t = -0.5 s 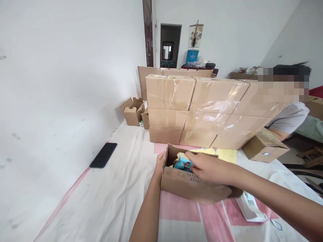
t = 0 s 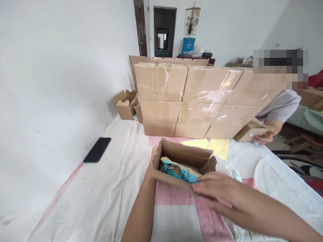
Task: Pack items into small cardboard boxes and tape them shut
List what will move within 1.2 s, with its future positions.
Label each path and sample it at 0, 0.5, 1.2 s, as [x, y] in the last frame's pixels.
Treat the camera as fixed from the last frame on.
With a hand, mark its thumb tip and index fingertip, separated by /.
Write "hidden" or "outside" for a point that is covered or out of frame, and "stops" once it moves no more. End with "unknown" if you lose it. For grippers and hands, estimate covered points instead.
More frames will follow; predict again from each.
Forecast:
small open cardboard box: hidden [199, 174] [190, 171]
right hand: [210, 203]/[192, 191] [242, 188]/[221, 170] [214, 168]/[212, 159]

